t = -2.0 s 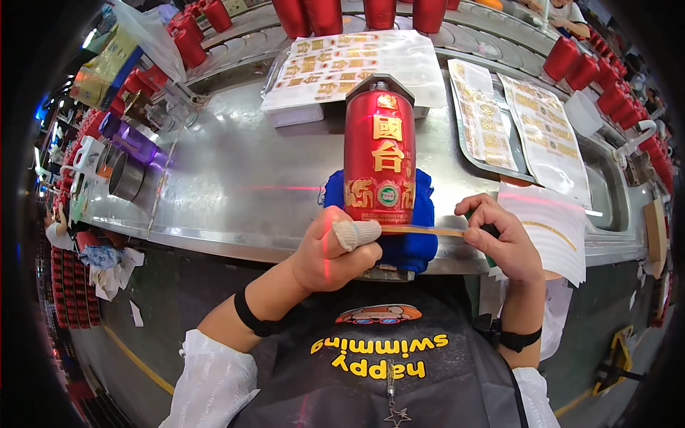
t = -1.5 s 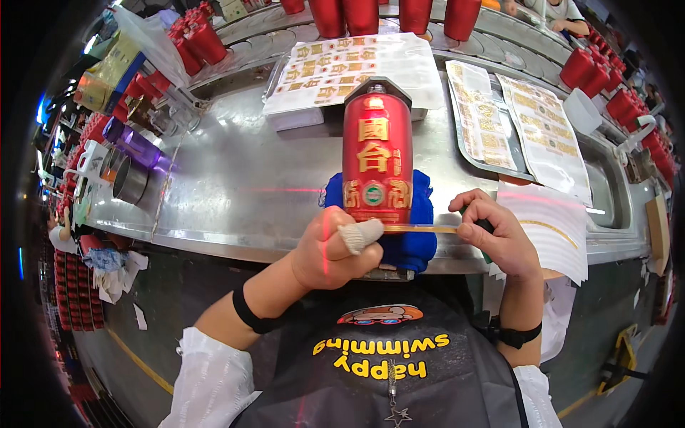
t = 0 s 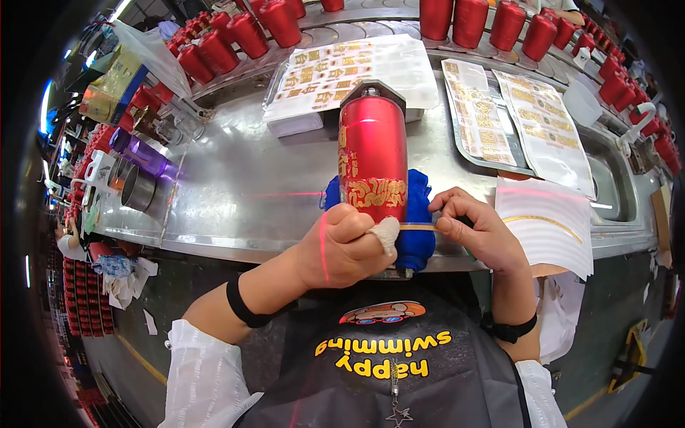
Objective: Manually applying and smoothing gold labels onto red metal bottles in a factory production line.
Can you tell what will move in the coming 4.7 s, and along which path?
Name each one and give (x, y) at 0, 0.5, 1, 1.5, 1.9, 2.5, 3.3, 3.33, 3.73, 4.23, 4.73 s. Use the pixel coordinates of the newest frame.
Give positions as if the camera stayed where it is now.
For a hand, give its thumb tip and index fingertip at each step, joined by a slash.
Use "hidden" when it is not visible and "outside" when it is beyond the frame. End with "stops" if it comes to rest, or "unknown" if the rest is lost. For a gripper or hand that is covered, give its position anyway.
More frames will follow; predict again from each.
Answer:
thin gold label strip: (413, 226) (407, 226) (402, 224) (403, 226) (408, 225) (398, 227) (402, 226) (404, 226) (396, 226) (392, 227) (379, 227)
dark green scraper: (462, 223) (459, 220) (453, 220) (458, 222) (455, 221) (449, 225) (443, 222) (443, 222) (439, 222) (438, 224) (446, 234)
left hand: (366, 249)/(379, 253) (365, 245)/(378, 244) (359, 247)/(368, 248) (358, 254)/(373, 253) (371, 247)/(386, 248) (364, 255)/(378, 250) (366, 250)/(381, 250) (367, 251)/(385, 250) (371, 243)/(387, 243) (365, 245)/(381, 235) (386, 232)/(368, 176)
right hand: (437, 224)/(446, 232) (432, 219)/(437, 227) (424, 227)/(436, 230) (429, 229)/(441, 232) (426, 228)/(438, 231) (421, 232)/(435, 234) (412, 227)/(425, 228) (413, 228)/(425, 229) (407, 225)/(421, 225) (410, 228)/(421, 226) (446, 221)/(440, 198)

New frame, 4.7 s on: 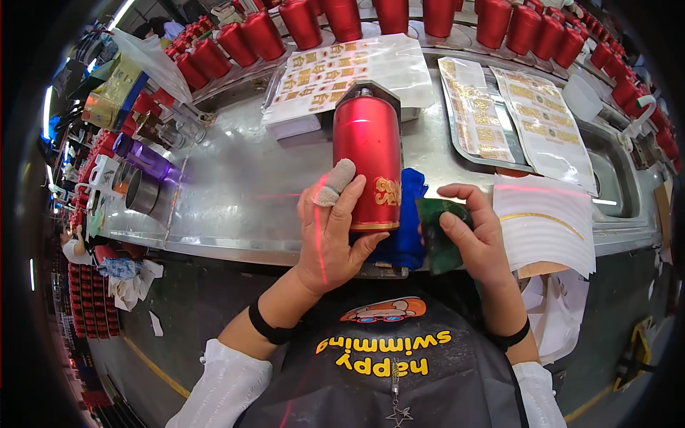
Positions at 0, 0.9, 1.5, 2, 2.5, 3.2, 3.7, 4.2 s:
dark green scraper: (442, 232) (422, 251) (434, 246) (422, 227) (423, 224) (426, 225) (407, 227) (411, 227)
left hand: (382, 231)/(361, 176) (382, 219)/(361, 167) (382, 248)/(401, 237) (347, 255)/(346, 225) (365, 241)/(378, 226) (365, 238)/(364, 213) (380, 229)/(366, 176) (377, 232)/(335, 165)
right hand: (442, 220)/(435, 197) (423, 238)/(419, 224) (434, 230)/(430, 216) (415, 209)/(422, 198) (420, 207)/(423, 200) (423, 207)/(427, 197) (404, 210)/(410, 201) (408, 207)/(414, 199)

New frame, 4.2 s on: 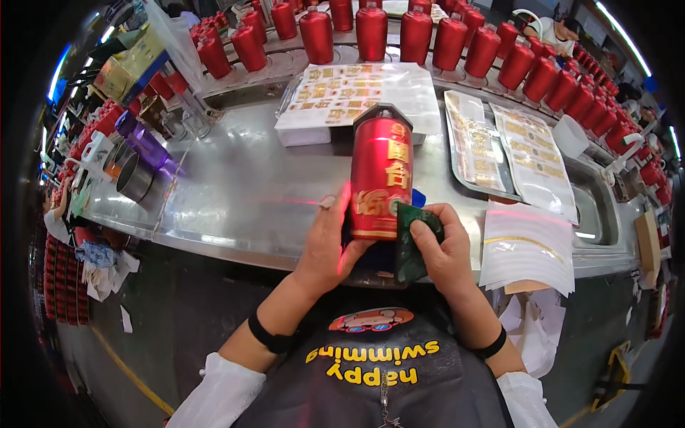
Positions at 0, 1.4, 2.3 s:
thin gold label strip: (374, 233) (372, 241) (373, 263)
left hand: (383, 243)/(355, 176) (381, 244)/(349, 175) (379, 257)/(350, 189)
right hand: (413, 222)/(418, 216) (417, 229)/(419, 215) (473, 112)/(454, 101)

